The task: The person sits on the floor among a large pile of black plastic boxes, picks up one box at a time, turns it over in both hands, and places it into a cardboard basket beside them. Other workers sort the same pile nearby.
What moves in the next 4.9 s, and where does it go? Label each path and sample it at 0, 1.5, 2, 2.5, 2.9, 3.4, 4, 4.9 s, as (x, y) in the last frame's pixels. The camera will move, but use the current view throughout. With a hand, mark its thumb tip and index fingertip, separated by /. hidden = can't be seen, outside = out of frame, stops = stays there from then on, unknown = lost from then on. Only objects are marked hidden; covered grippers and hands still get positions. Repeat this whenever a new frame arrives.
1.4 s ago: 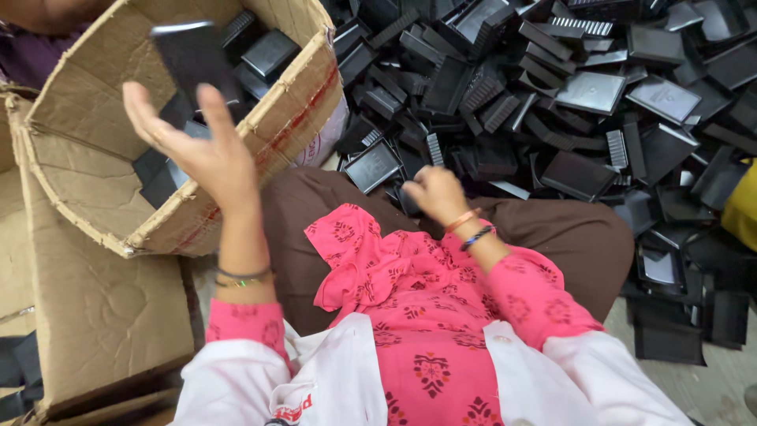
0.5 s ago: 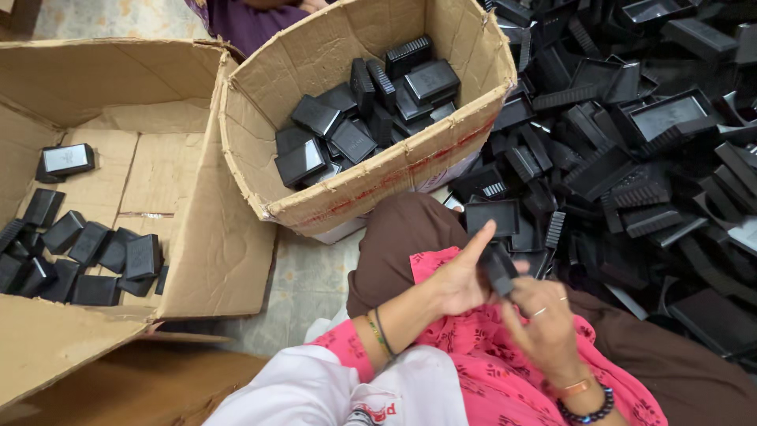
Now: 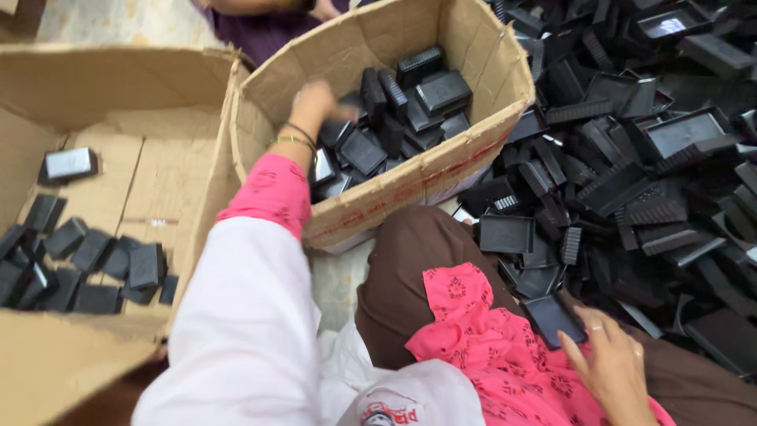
black plastic box: (343, 116) (533, 325) (572, 360) (511, 301) outside outside outside hidden
black plastic box half: (552, 319) hidden (517, 329) (532, 313) (544, 301) stops
left hand: (353, 116)/(322, 90) (517, 309)/(510, 272) (512, 316)/(527, 280) (493, 277)/(509, 263) (469, 243)/(476, 241) (426, 212)/(430, 213) (430, 214)/(434, 211) (462, 249)/(464, 238)
right hand: (563, 336)/(579, 311) (531, 351)/(553, 308) (578, 380)/(563, 326) (505, 367)/(518, 346) outside outside outside (583, 326)/(595, 316)

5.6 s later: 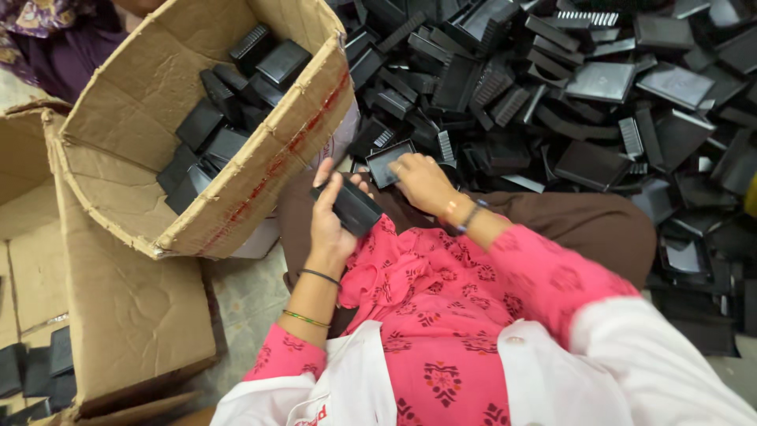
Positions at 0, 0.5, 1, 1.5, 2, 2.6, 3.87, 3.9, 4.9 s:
black plastic box half: (350, 205) (398, 229) (404, 214) hidden hidden hidden hidden hidden hidden
shiny black plastic box half: (389, 164) (412, 187) (411, 186) (412, 180) (201, 118) stops
black plastic box: hidden hidden hidden hidden (507, 168) (379, 227) (356, 183) (326, 166) (204, 156)
left hand: (337, 185)/(329, 174) (397, 179)/(407, 176) (367, 153)/(407, 154) (365, 149)/(387, 162) (308, 139)/(292, 143) (369, 177)/(388, 188) (375, 184)/(365, 151) (345, 164)/(320, 133) (338, 191)/(345, 184)
right hand: (396, 184)/(394, 175) (435, 175)/(431, 154) (418, 202)/(420, 169) (420, 214)/(427, 188) (501, 176)/(503, 165) (453, 176)/(454, 167) (401, 224)/(402, 207) (408, 206)/(413, 191) (401, 180)/(396, 176)

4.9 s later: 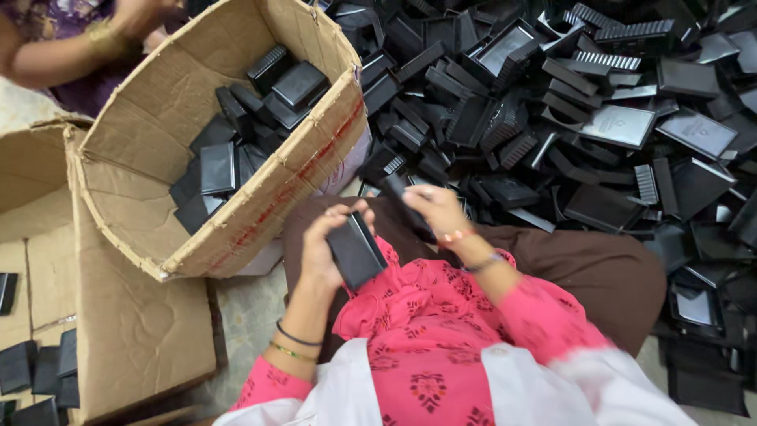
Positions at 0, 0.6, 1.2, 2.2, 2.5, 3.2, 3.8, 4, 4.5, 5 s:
black plastic box: (356, 251) (417, 227) (418, 221) (210, 136) stops
black plastic box half: (406, 201) (458, 205) (427, 233) hidden hidden hidden hidden hidden hidden hidden
black plastic box: hidden hidden hidden (443, 205) (358, 185) (420, 244) (409, 201) (408, 203) (242, 122) (220, 184)
black plastic box half: hidden hidden hidden hidden (419, 186) (449, 193) (422, 215) (420, 219) hidden hidden
black plastic box: hidden hidden hidden hidden hidden hidden hidden hidden (416, 196) (409, 237)
left hand: (345, 212)/(353, 205) (387, 181)/(418, 183) (414, 202)/(409, 174) (417, 228)/(405, 201) (344, 157)/(342, 139) (418, 180)/(434, 180) (416, 200)/(412, 181) (412, 200)/(409, 186) (215, 118)/(253, 115) (400, 207)/(404, 208)
right hand: (409, 200)/(405, 195) (443, 232)/(466, 183) (418, 244)/(428, 200) (468, 211)/(469, 210) (411, 187)/(416, 183) (437, 230)/(467, 187) (416, 248)/(430, 204) (415, 249)/(431, 203) (417, 198)/(421, 183) (422, 247)/(429, 236)

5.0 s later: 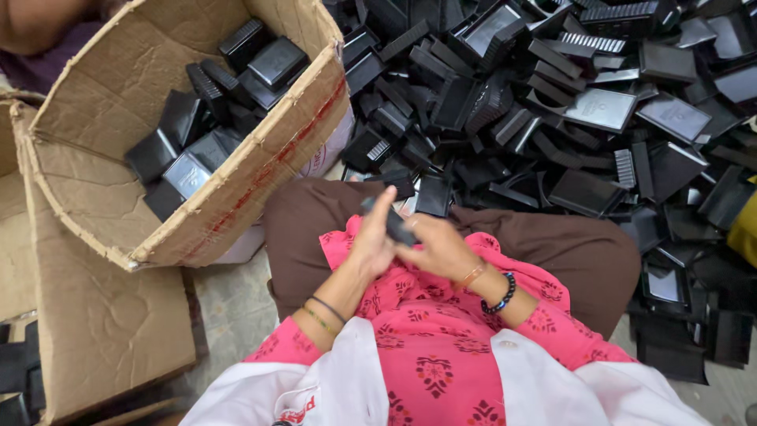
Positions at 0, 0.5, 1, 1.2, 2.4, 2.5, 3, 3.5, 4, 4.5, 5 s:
black plastic box: (393, 222) (345, 238) (395, 204) (395, 203) (388, 197) (387, 197) (390, 194) (409, 167) (301, 146) (189, 125) (189, 125)
ribbed black plastic box half: hidden (397, 179) (420, 179) (400, 190) hidden hidden hidden hidden hidden hidden hidden
black plastic box: hidden hidden hidden hidden hidden hidden hidden hidden (434, 192) (370, 185) (381, 226)
left hand: (384, 192)/(388, 193) (335, 191)/(340, 197) (362, 153)/(404, 146) (359, 147)/(397, 143) (341, 152)/(377, 162) (342, 149)/(376, 161) (360, 159)/(369, 169) (382, 134)/(374, 156) (268, 129)/(220, 114) (371, 165)/(377, 159) (374, 185)/(384, 191)
right hand: (406, 232)/(413, 221) (400, 189)/(402, 168) (416, 210)/(431, 168) (402, 224)/(410, 185) (398, 230)/(409, 193) (398, 227)/(409, 192) (405, 213)/(414, 187) (427, 188)/(427, 160) (425, 205)/(427, 205) (477, 163)/(492, 131) (490, 166)/(501, 123)

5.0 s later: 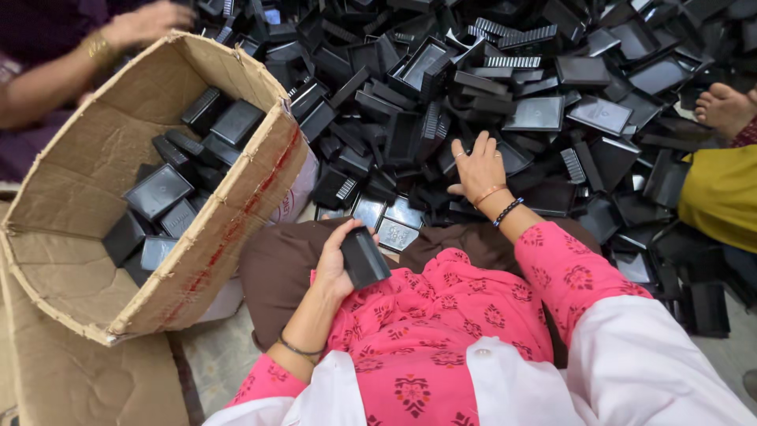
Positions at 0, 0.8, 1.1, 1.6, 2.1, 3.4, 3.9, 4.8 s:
black plastic box: (364, 257) (360, 238) (353, 243) (365, 230) (347, 234) (150, 154) stops
black plastic box half: hidden (448, 202) (369, 228) (373, 230) (359, 244) hidden hidden hidden
black plastic box: hidden hidden hidden hidden hidden (383, 247) (375, 236) (397, 236)
black plastic box half: hidden hidden (432, 212) (432, 212) (432, 212) (399, 212) (380, 228) (408, 225)
left hand: (349, 219)/(360, 224) (312, 199)/(355, 197) (311, 206)/(349, 195) (311, 214)/(345, 192) (327, 212)/(321, 190) (379, 201)/(389, 204) (329, 189)/(370, 185) (386, 229)/(362, 192)
right hand: (458, 183)/(459, 143) (447, 225)/(466, 191) (378, 252)/(385, 230) (370, 264)/(382, 234) (371, 258)/(376, 233) (403, 223)/(420, 188) (376, 264)/(380, 220) (420, 220)/(423, 214)

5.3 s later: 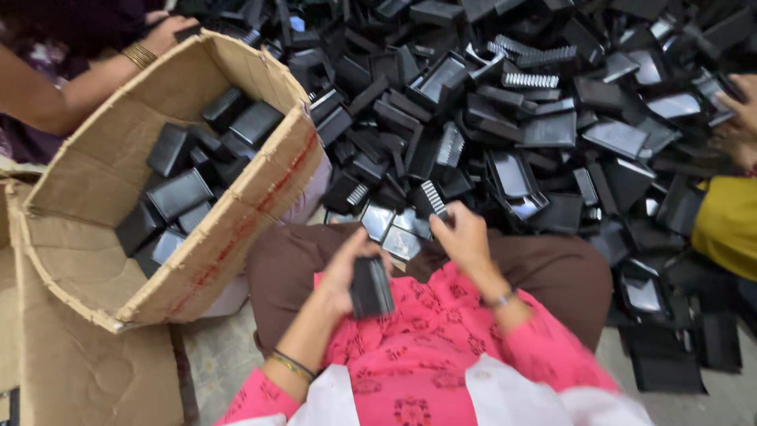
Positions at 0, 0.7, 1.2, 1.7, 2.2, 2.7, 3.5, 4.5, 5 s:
black plastic box: (371, 286) (379, 265) (386, 240) (384, 247) (382, 252) (160, 166) stops
ribbed black plastic box half: (432, 202) (372, 210) (380, 234) hidden hidden hidden hidden hidden hidden
black plastic box half: hidden hidden hidden hidden hidden hidden (374, 237) (390, 265) (391, 235)
black plastic box half: hidden hidden hidden hidden hidden hidden (416, 161) (405, 227) (401, 229)
left hand: (362, 230)/(375, 247) (365, 207)/(383, 210) (346, 198)/(383, 193) (331, 201)/(374, 198) (363, 220)/(363, 224) (275, 206)/(261, 208) (359, 202)/(363, 205) (373, 208)/(390, 193) (365, 207)/(384, 188)
right hand: (433, 220)/(440, 221) (392, 255)/(394, 222) (387, 266)/(394, 228) (381, 283)/(390, 240) (395, 279)/(400, 260) (438, 205)/(448, 201) (401, 179)/(402, 172) (397, 261)/(410, 226) (389, 262)/(400, 218)

